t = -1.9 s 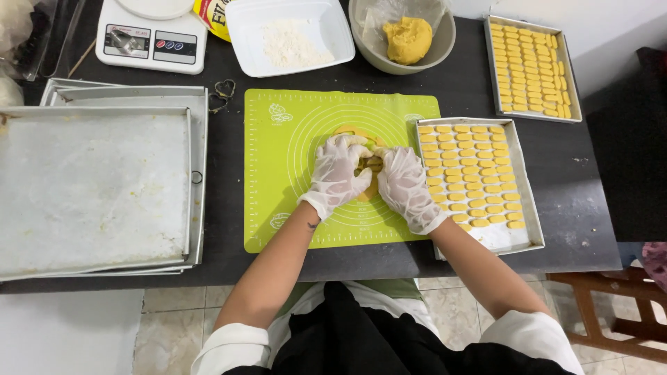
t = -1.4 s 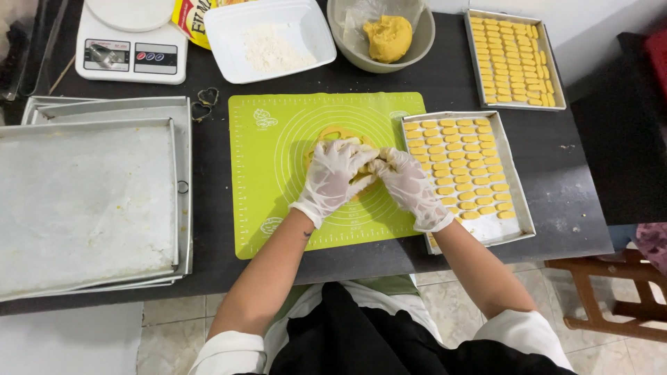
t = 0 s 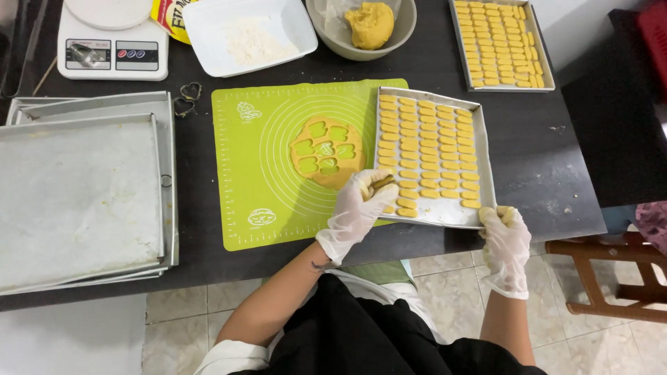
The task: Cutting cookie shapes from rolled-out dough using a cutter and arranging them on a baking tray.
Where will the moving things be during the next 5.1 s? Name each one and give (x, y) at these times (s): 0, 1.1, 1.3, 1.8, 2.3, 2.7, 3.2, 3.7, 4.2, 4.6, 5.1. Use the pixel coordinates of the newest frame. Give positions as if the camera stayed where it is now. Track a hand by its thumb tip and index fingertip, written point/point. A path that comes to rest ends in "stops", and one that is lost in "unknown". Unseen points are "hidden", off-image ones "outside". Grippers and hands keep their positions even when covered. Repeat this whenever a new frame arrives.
metal cookie cutter: (382, 183) (425, 205) (422, 208) (423, 209) (423, 209) (423, 209) stops
left hand: (398, 188)/(388, 172) (427, 220)/(432, 184) (427, 222)/(425, 189) (429, 223)/(425, 187) (426, 223)/(423, 184) (425, 225)/(423, 184) (423, 228)/(425, 184) (431, 222)/(426, 185) (427, 226)/(429, 189) (432, 225)/(428, 188) (433, 223)/(435, 192)
right hand: (483, 210)/(491, 209) (437, 216)/(436, 204) (433, 218)/(428, 205) (430, 218)/(424, 205) (427, 217)/(423, 205) (435, 225)/(434, 226) (430, 228)/(431, 221) (432, 220)/(433, 223) (430, 227)/(430, 222) (440, 226)/(440, 225) (435, 227)/(437, 224)

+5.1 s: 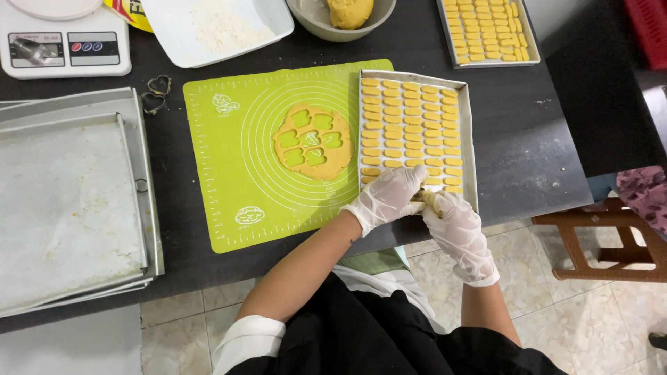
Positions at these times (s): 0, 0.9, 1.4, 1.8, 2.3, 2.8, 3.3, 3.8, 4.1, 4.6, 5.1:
metal cookie cutter: (419, 195) (396, 158) (391, 151) (391, 151) (392, 151) (391, 148) (339, 112) (324, 151) (333, 157) stops
left hand: (424, 207)/(425, 175) (412, 159)/(408, 150) (397, 149)/(392, 144) (396, 151)/(390, 146) (394, 151)/(390, 145) (393, 148)/(388, 143) (346, 119)/(338, 116) (337, 164)/(324, 138) (343, 167)/(331, 144) stops
right hand: (427, 210)/(428, 207) (421, 206)/(426, 191) (403, 192)/(403, 180) (403, 200)/(403, 189) (398, 187)/(405, 182) (396, 188)/(414, 185) (394, 206)/(413, 192) (396, 217)/(404, 212) (417, 224)/(428, 203) (458, 190)/(464, 183) (416, 182)/(420, 174)

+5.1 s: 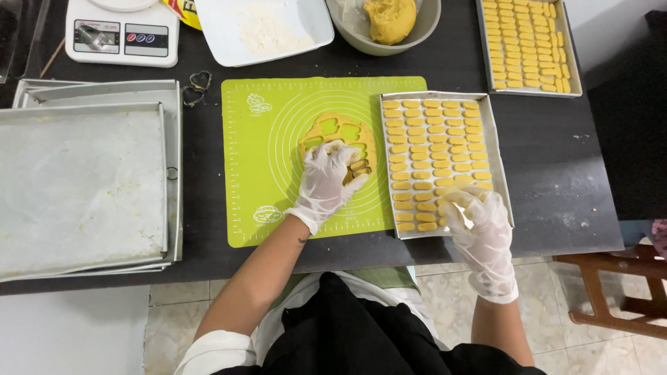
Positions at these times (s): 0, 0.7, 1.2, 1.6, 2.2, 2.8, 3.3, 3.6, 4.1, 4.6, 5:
metal cookie cutter: (357, 168) (355, 171) (359, 170) (361, 171) (362, 171) (364, 171) (362, 172) (363, 173) (376, 181) (463, 213) (476, 216)
left hand: (366, 176)/(356, 155) (361, 176)/(355, 157) (360, 179)/(354, 166) (358, 180)/(349, 175) (359, 180)/(352, 165) (363, 183)/(354, 165) (361, 186)/(354, 170) (364, 186)/(361, 168) (375, 192)/(382, 158) (461, 219)/(462, 196) (470, 227)/(470, 199)
right hand: (440, 205)/(446, 198) (368, 175)/(360, 153) (370, 177)/(371, 168) (375, 178)/(376, 168) (361, 192)/(361, 164) (365, 181)/(378, 149) (367, 190)/(363, 157) (365, 183)/(366, 165) (372, 184)/(377, 171) (462, 206)/(472, 195) (494, 220)/(484, 213)

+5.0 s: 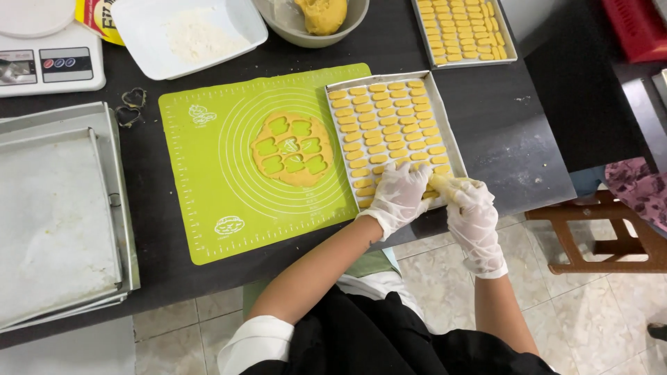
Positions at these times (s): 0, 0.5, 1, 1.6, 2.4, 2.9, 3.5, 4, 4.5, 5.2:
metal cookie cutter: (429, 191) (429, 190) (432, 190) (436, 191) (432, 187) (433, 172) (268, 174) (289, 183) stops
left hand: (428, 202)/(422, 175) (431, 200)/(424, 173) (438, 202)/(428, 168) (436, 195)/(430, 166) (439, 198)/(423, 169) (444, 181)/(425, 168) (275, 180)/(263, 163) (295, 188)/(287, 174) stops
right hand: (445, 192)/(434, 187) (439, 195)/(429, 189) (449, 193)/(442, 194) (445, 201)/(436, 200) (457, 198)/(456, 199) (462, 195)/(466, 180) (388, 184)/(385, 173) (317, 191)/(308, 174) (318, 187)/(309, 171) (313, 192)/(301, 174)

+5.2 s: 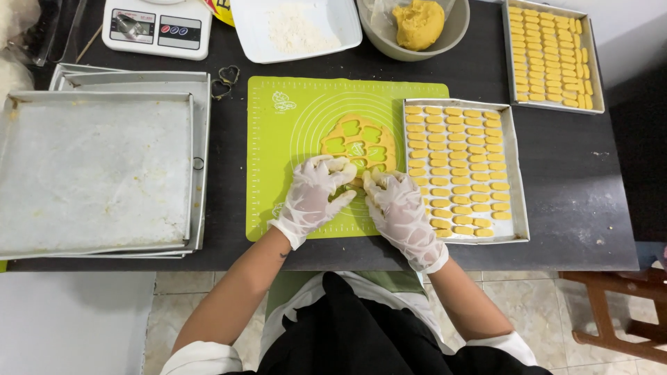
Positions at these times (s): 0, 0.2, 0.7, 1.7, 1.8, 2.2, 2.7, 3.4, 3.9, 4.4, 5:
metal cookie cutter: (354, 183) (354, 184) (354, 185) (357, 184) (356, 184) (355, 185) (358, 186) (368, 195) (373, 198) (347, 178) (335, 174)
cut oval cookie dough pieces: hidden hidden hidden (356, 185) (356, 185) (355, 186) (356, 187) (369, 197) (377, 200) (478, 205) (524, 227)
left hand: (354, 194)/(353, 175) (351, 195)/(353, 175) (350, 194)/(351, 178) (351, 194)/(352, 174) (351, 194)/(353, 174) (348, 198)/(356, 174) (357, 197)/(355, 179) (362, 199)/(362, 187) (366, 197)/(366, 188) (344, 170)/(346, 163) (330, 168)/(333, 157)
right hand: (371, 200)/(365, 179) (368, 201)/(364, 181) (366, 199)/(363, 187) (358, 200)/(367, 179) (354, 202)/(365, 181) (355, 205)/(367, 185) (357, 191)/(362, 180) (368, 199)/(373, 177) (356, 209)/(359, 181) (448, 209)/(460, 198) (506, 235)/(510, 212)

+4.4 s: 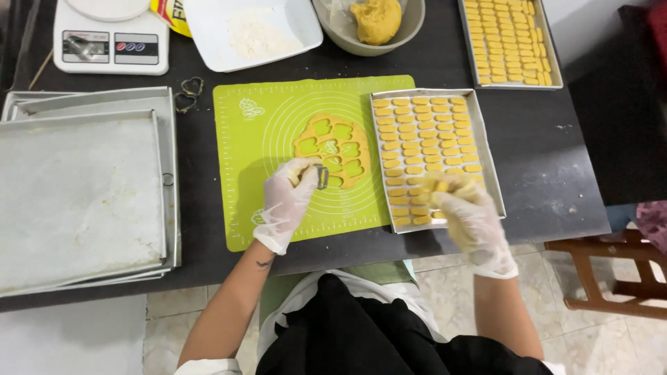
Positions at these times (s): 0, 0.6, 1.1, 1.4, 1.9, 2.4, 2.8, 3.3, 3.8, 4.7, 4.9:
metal baking tray of cookies: (436, 158) (436, 158) (436, 158) (436, 158) (436, 159) (444, 169) (503, 186) (535, 165) (560, 145) (525, 31) (525, 31)
metal cookie cutter: (320, 177) (309, 175) (308, 174) (308, 173) (290, 166) (273, 158) (265, 153) (261, 152) (267, 142) (269, 137) (270, 138)
cut oval cookie dough pieces: (441, 187) (492, 204) (483, 201) (482, 201) (488, 211) (488, 211) (488, 211) (488, 211) hidden hidden hidden
left hand: (316, 170)/(318, 162) (303, 169)/(304, 157) (302, 167)/(303, 157) (303, 167)/(303, 157) (281, 163)/(286, 152) (266, 156)/(265, 145) (256, 152)/(255, 140) (260, 148)/(257, 139) (255, 123)/(255, 118) (279, 130)/(270, 120) (278, 137)/(271, 117)
right hand: (420, 196)/(430, 184) (481, 215)/(482, 192) (482, 211)/(486, 191) (481, 208)/(489, 191) (502, 191)/(502, 185) (507, 205)/(507, 217) (566, 219)/(571, 231) (586, 211)/(586, 207) (589, 211)/(580, 199) (502, 82)/(511, 74) (374, 119)/(369, 99)

